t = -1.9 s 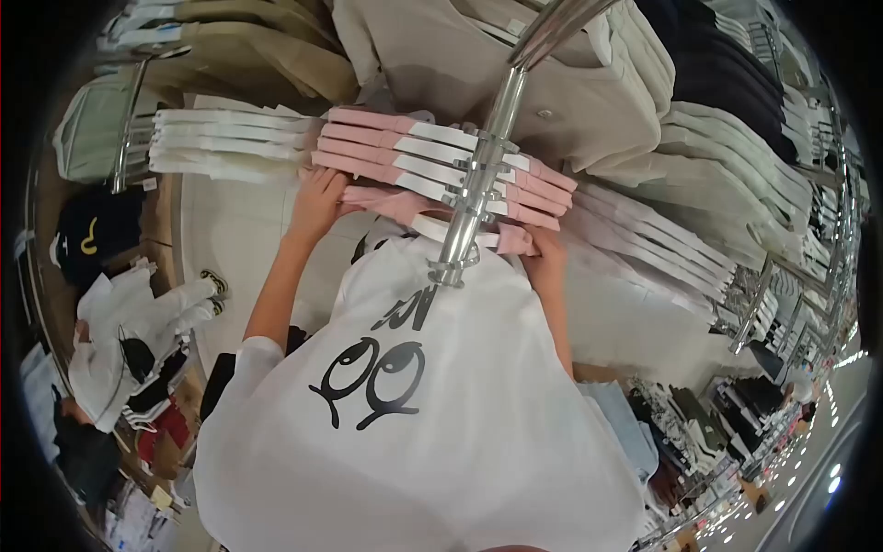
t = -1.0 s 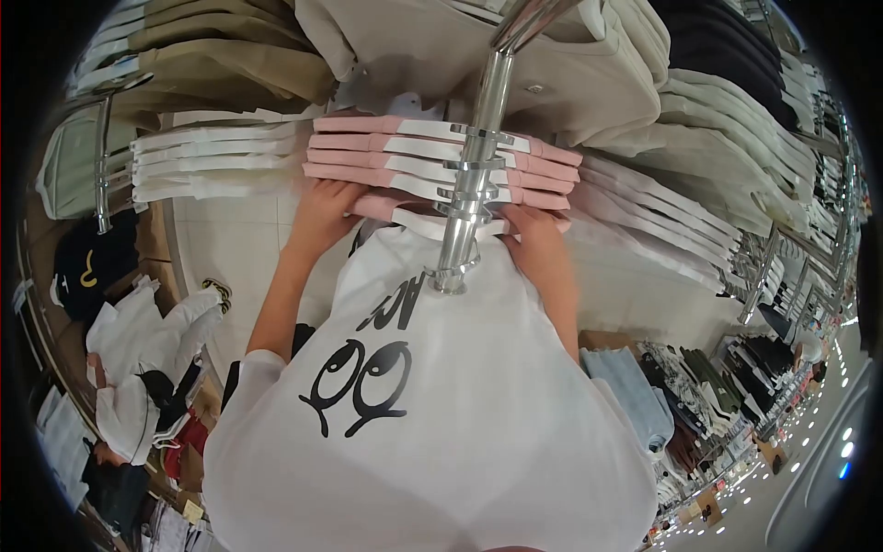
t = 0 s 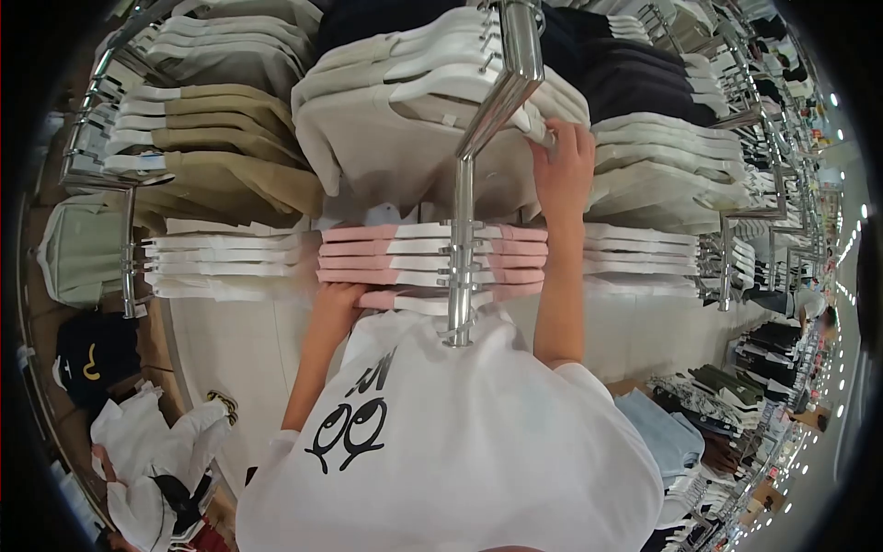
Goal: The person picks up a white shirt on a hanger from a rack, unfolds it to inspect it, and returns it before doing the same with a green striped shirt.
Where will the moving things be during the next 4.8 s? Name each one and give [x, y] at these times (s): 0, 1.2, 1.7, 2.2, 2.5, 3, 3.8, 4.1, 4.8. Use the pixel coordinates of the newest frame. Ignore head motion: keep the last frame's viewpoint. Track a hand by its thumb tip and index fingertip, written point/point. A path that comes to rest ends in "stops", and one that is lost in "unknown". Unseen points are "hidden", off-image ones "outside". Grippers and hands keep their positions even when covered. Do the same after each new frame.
beige top on white hanger: [435, 155] [666, 353] [618, 444] [597, 449] [593, 446] [594, 441] [574, 434] [589, 444] [579, 454]
left hand: [369, 301]/[372, 285] [354, 328]/[326, 323] [581, 427]/[586, 417] [569, 434]/[550, 435] [570, 442]/[552, 443] [570, 442]/[593, 443] [564, 456]/[590, 426] [590, 481]/[610, 463] [609, 474]/[638, 471]
right hand: [539, 139]/[553, 121] [728, 424]/[728, 428] [671, 472]/[677, 481] [650, 507]/[654, 506] [643, 503]/[649, 501] [641, 492]/[646, 491] [638, 487]/[643, 487] [635, 482]/[641, 484] [630, 485]/[639, 486]

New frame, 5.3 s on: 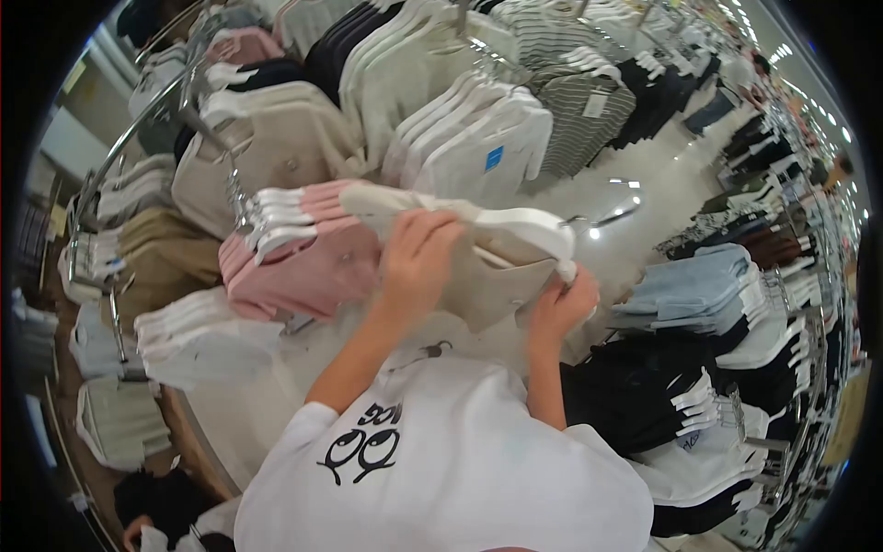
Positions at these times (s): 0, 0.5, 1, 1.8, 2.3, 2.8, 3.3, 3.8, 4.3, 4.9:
beige top on white hanger: [476, 276] [465, 252] [458, 248] [455, 261] [458, 282] [442, 276] [438, 277] [430, 287] [441, 291] [433, 314]
left hand: [437, 235]/[454, 223] [451, 245]/[449, 232] [489, 291]/[493, 282] [336, 198]/[323, 183] [464, 279]/[448, 233] [426, 279]/[410, 266] [407, 285]/[392, 273] [402, 297]/[389, 284] [392, 312]/[382, 296] [413, 327]/[411, 303]
right hand: [558, 272]/[566, 264] [559, 271]/[565, 269] [543, 274]/[547, 267] [566, 266]/[572, 255] [488, 263]/[493, 238] [548, 250]/[570, 241] [545, 251]/[543, 252] [536, 255]/[528, 253] [554, 273]/[545, 268] [511, 299]/[492, 289]

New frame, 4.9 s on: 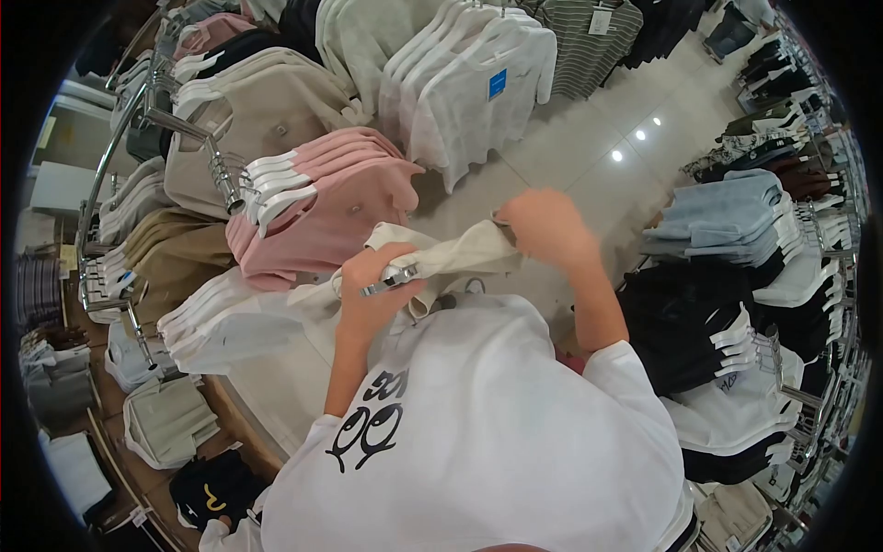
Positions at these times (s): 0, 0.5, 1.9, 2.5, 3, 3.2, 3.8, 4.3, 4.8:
beige top on white hanger: [441, 261] [443, 262] [423, 246] [433, 241] [451, 122] [554, 81] [517, 130] [470, 180] [460, 204]
left hand: [420, 279]/[414, 253] [424, 280]/[416, 255] [394, 261]/[380, 244] [445, 244]/[420, 184] [419, 208]/[423, 209] [429, 167]/[437, 162] [357, 201]/[389, 186] [361, 204]/[400, 184] [492, 155]/[495, 125]
right hand: [529, 234]/[508, 224] [531, 221]/[513, 207] [590, 174]/[608, 168] [429, 235]/[434, 197] outside unknown

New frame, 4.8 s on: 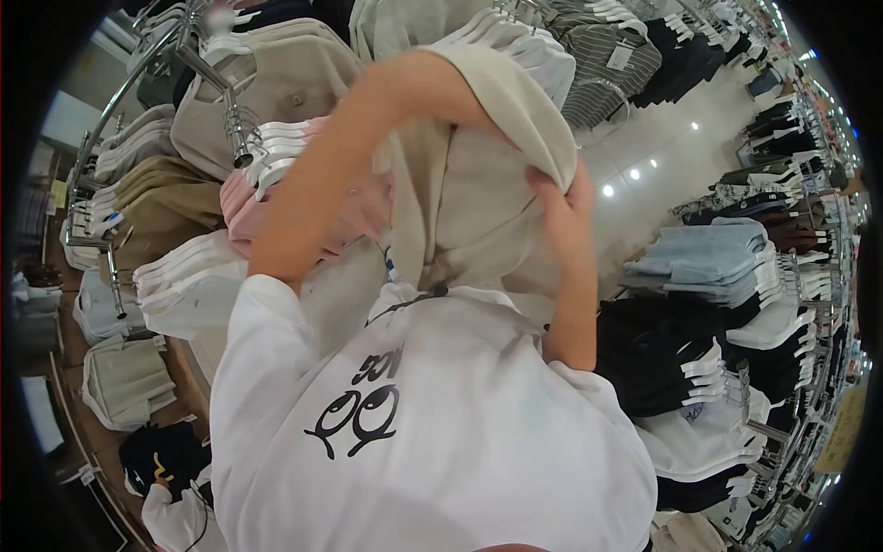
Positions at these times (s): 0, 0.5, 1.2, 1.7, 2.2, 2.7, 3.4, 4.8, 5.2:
beige top on white hanger: [476, 186] [512, 173] [503, 180] [514, 171] [530, 174] [559, 173] [522, 160] [478, 177] [465, 192]
left hand: [519, 144]/[524, 120] [435, 129]/[430, 95] [418, 189]/[408, 171] [422, 201]/[432, 185] [460, 226]/[461, 185] [483, 259]/[475, 224] [427, 214]/[417, 203] [448, 170]/[442, 125] [426, 166]/[415, 142]
right hand: [529, 174]/[539, 140] [621, 162]/[612, 147] [599, 182]/[581, 174] [637, 196]/[622, 177] [641, 206]/[629, 184] [659, 192]/[651, 168] [639, 207]/[648, 190] [531, 185]/[538, 164] [553, 190]/[562, 166]

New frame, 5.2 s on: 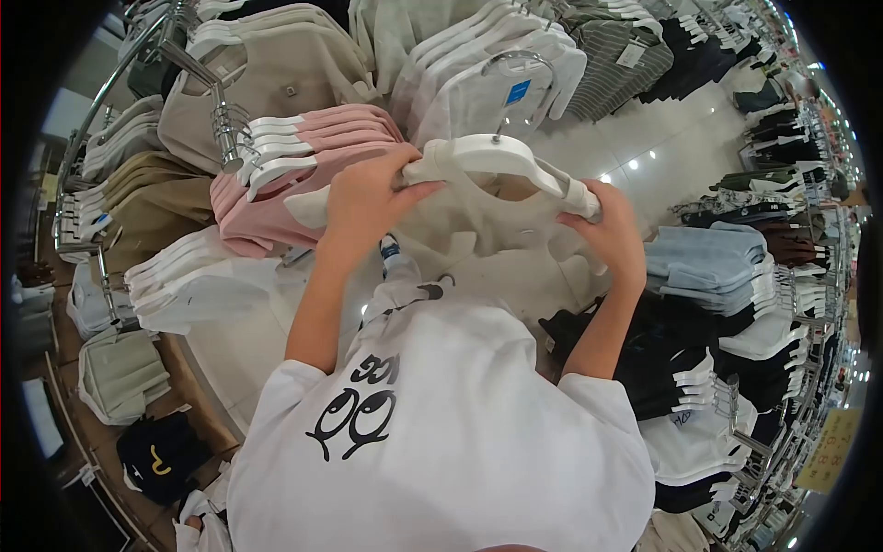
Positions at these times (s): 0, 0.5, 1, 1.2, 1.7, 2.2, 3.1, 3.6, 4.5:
beige top on white hanger: [476, 221] [464, 222] [519, 157] [515, 108] [288, 55] [230, 99] [275, 116] [268, 121] [268, 121]
white shirt with blue tag on hanger: [497, 101] [497, 101] [497, 101] [497, 101] [497, 101] [497, 101] [497, 101] [497, 101] [567, 39]
left hand: [433, 185]/[421, 157] [393, 196]/[380, 174] [318, 184]/[317, 178] [212, 204]/[214, 202] [200, 93]/[192, 75] [178, 125]/[171, 120] [198, 177]/[190, 187] [139, 129]/[143, 132] [514, 66]/[503, 59]
right hand: [565, 213]/[577, 187] [567, 194]/[578, 183] [648, 149]/[649, 135] [655, 105]/[656, 91] outside [239, 53]/[244, 35] [356, 90]/[365, 81] [429, 153]/[433, 154] [597, 50]/[608, 36]

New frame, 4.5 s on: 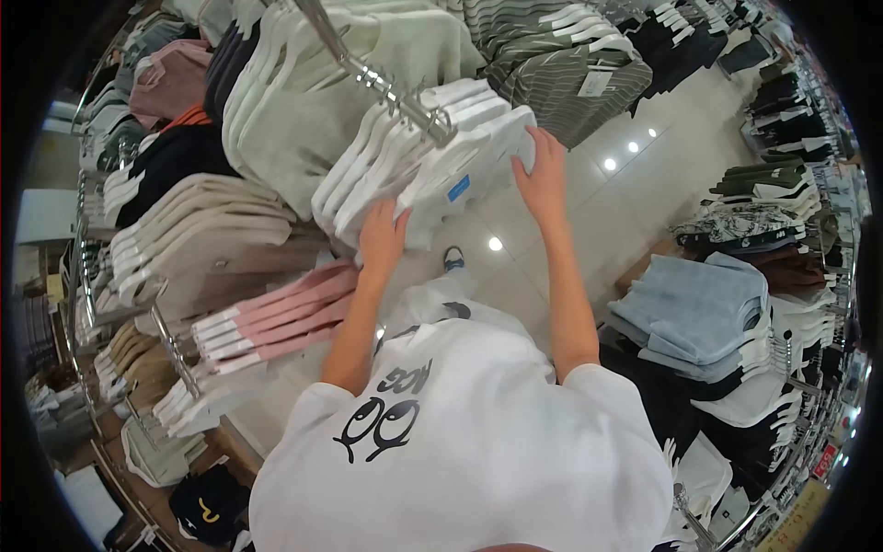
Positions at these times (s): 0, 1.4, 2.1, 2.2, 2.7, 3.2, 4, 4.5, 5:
white shirt with blue tag on hanger: [455, 177] [635, 126] [720, 159] [696, 154] [736, 173] [667, 184] [643, 215] [627, 212] [643, 233]
left hand: [408, 212]/[394, 201] [509, 179]/[500, 179] [512, 162]/[503, 156] [512, 158]/[509, 154] [541, 150]/[535, 140] [517, 184]/[521, 164] [678, 271]/[683, 241] [605, 106]/[589, 56] [590, 99]/[590, 98]
right hand: [516, 156]/[530, 129] [797, 160]/[794, 153] [812, 226]/[808, 220] [813, 231]/[809, 224] [817, 256]/[813, 249] [759, 229]/[753, 224] [664, 260]/[671, 238] [699, 281]/[692, 254] [713, 297]/[710, 279]

